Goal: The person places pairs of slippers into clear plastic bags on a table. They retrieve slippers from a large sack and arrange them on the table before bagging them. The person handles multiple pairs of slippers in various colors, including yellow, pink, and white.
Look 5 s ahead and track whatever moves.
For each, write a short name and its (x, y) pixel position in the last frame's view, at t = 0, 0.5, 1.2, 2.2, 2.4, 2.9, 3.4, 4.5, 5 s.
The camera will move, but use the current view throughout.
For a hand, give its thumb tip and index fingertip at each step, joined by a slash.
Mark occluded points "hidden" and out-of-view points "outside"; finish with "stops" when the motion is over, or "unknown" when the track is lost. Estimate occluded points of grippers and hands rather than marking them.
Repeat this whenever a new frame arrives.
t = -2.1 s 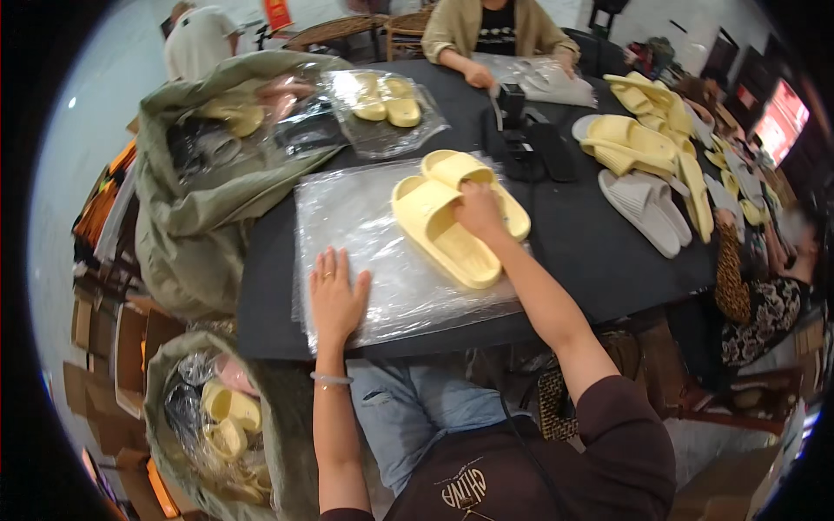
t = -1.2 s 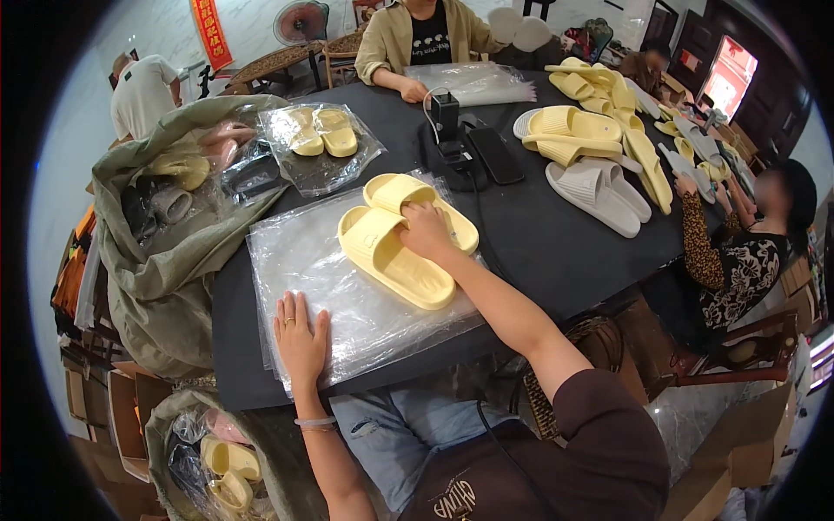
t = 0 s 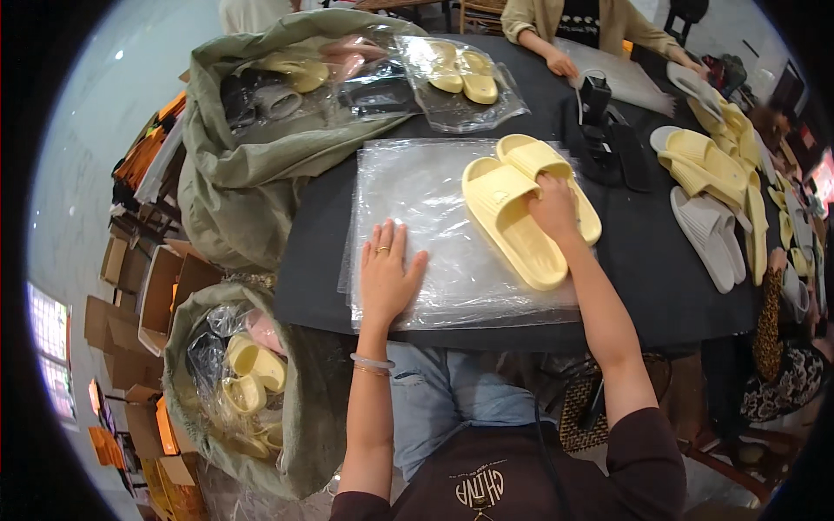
pair of yellow slippers: (530, 208) (530, 208) (528, 203) (683, 248) (681, 247) (689, 256) stops
right hand: (529, 197)/(533, 179) (531, 197)/(534, 179) (529, 188)/(531, 176) (694, 243)/(698, 237) (687, 245)/(691, 235) (572, 244)/(568, 228) (466, 215)/(463, 210) (476, 216)/(470, 214) (476, 216)/(471, 214)

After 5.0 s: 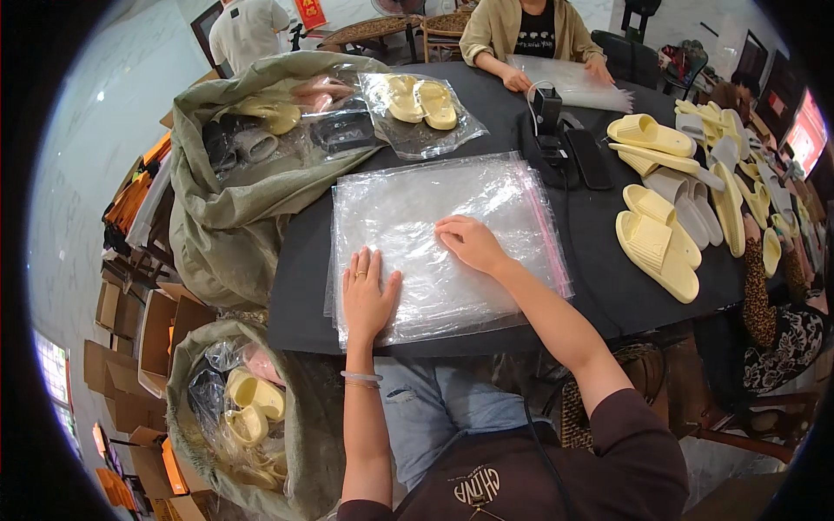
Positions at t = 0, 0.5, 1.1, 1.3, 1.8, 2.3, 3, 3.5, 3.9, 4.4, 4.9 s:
right hand: (444, 235)/(439, 234) (444, 235)/(438, 234) (445, 236)/(439, 234) (444, 236)/(439, 234) (444, 235)/(439, 233) (444, 236)/(439, 233) (463, 205)/(459, 194) (564, 172)/(573, 155) (557, 166)/(565, 151) (545, 165)/(546, 154) (566, 187)/(549, 178)

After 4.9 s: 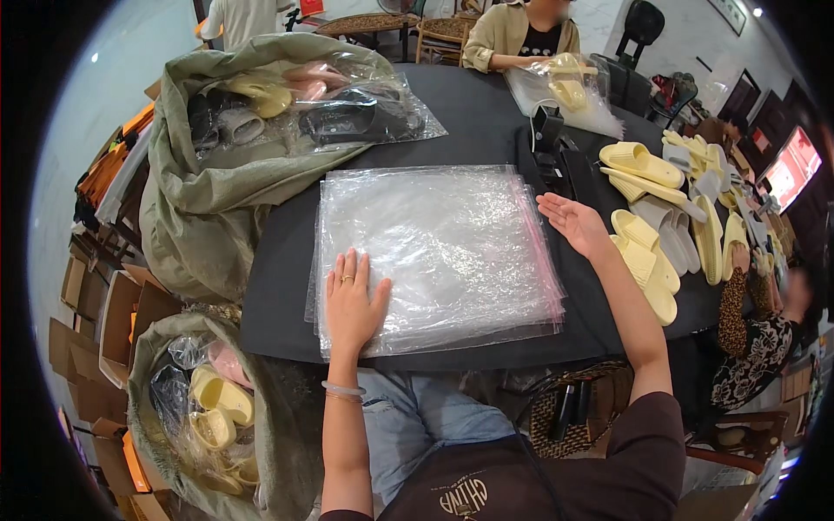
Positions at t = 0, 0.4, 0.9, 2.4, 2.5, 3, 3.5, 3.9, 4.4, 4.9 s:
bagged black slippers: (354, 120) (354, 120) (354, 120) (410, 89) (437, 103) (448, 96) stops
bagged yellow slippers: (259, 95) (259, 95) (259, 95) (259, 95) (259, 95) (259, 95) (259, 95) (259, 92) (308, 65) (414, 67)
bagged pink slippers: (313, 81) (313, 81) (313, 81) (313, 81) (313, 81) (313, 81) (313, 81) (311, 77) (371, 60) (453, 68)
right hand: (562, 207)/(544, 196) (554, 209)/(542, 209) (490, 225)/(489, 248) (446, 100)/(445, 100) (478, 103)/(473, 102) (414, 110)/(408, 99) (345, 94)/(349, 75) (337, 102)/(333, 91) (420, 118)/(420, 106) (474, 138)/(479, 127)

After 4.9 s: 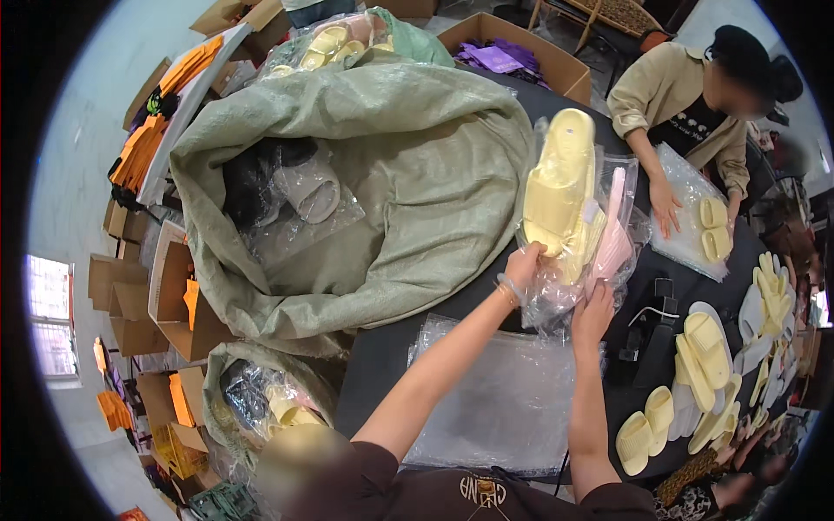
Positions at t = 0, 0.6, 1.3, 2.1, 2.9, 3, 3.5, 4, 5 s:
bagged yellow slippers: (562, 193) (465, 211) stops
bagged pink slippers: (609, 241) (730, 228) stops
bagged black and grey slippers: (284, 185) (284, 185) (284, 185) (338, 260) (462, 315) (522, 304) (577, 264) (545, 217) (517, 164)
large green woven sack: (358, 208) (358, 208) (340, 241) (317, 261) (323, 244) (342, 238) (382, 236) (283, 225) (343, 411)
left hand: (544, 247)/(551, 249) (421, 226)/(378, 204) (207, 273)/(217, 255) (251, 348)/(265, 334) (237, 260)/(197, 251) (323, 239)/(261, 204) (407, 230)/(401, 209) (186, 233)/(186, 227) (260, 506)/(247, 492)
right hand: (587, 295)/(598, 284) (522, 278)/(527, 252) (405, 265)/(417, 230) (358, 232)/(346, 243) (569, 351)/(561, 349) (602, 355)/(592, 350) (617, 345)/(609, 342) (554, 277)/(544, 262) (408, 370)/(390, 367)

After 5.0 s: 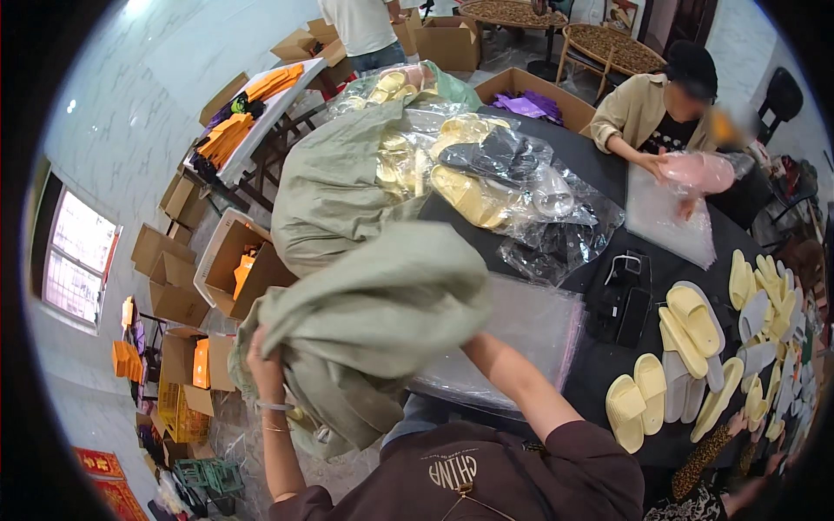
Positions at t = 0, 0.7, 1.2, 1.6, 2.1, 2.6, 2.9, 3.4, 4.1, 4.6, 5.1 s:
large green woven sack: (365, 326) (363, 358) (330, 348) (267, 329) hidden hidden hidden outside outside hidden hidden
left hand: (277, 339)/(274, 321) (353, 340)/(359, 326) (304, 355)/(293, 339) (266, 364)/(269, 346) (341, 328)/(351, 314) (404, 291)/(415, 273) (417, 289)/(426, 268) (423, 350)/(428, 329) (469, 357)/(474, 338) (474, 356)/(473, 332) (474, 358)/(468, 331)
right hand: (421, 285)/(408, 291) (386, 354)/(378, 336) (414, 373)/(400, 363) (576, 477)/(581, 470) (397, 500)/(404, 502) (417, 496)/(424, 501) (408, 492)/(414, 499) outside outside unknown

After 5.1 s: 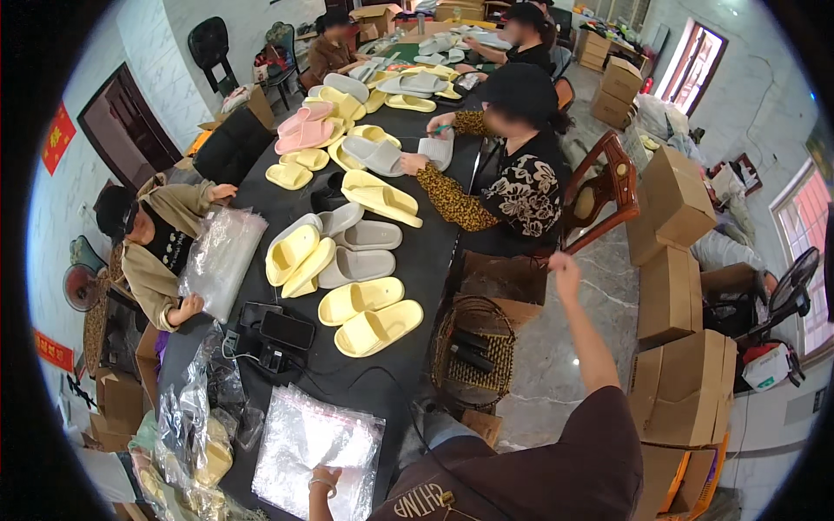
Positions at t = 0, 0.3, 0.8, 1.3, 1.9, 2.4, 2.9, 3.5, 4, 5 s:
bagged yellow slippers: outside outside outside outside outside outside outside outside (217, 503) (225, 497)
left hand: (343, 471)/(324, 471) (346, 468)/(323, 467) (336, 469)/(324, 460) outside outside outside outside outside (247, 511)/(243, 511) outside
right hand: (554, 263)/(551, 259) (499, 369)/(497, 364) (415, 394)/(410, 393) (386, 435)/(385, 433) (372, 486)/(381, 484) (386, 494)/(395, 493) (358, 494)/(366, 494) (346, 486)/(352, 484) (358, 478)/(361, 477) (372, 504)/(376, 501)

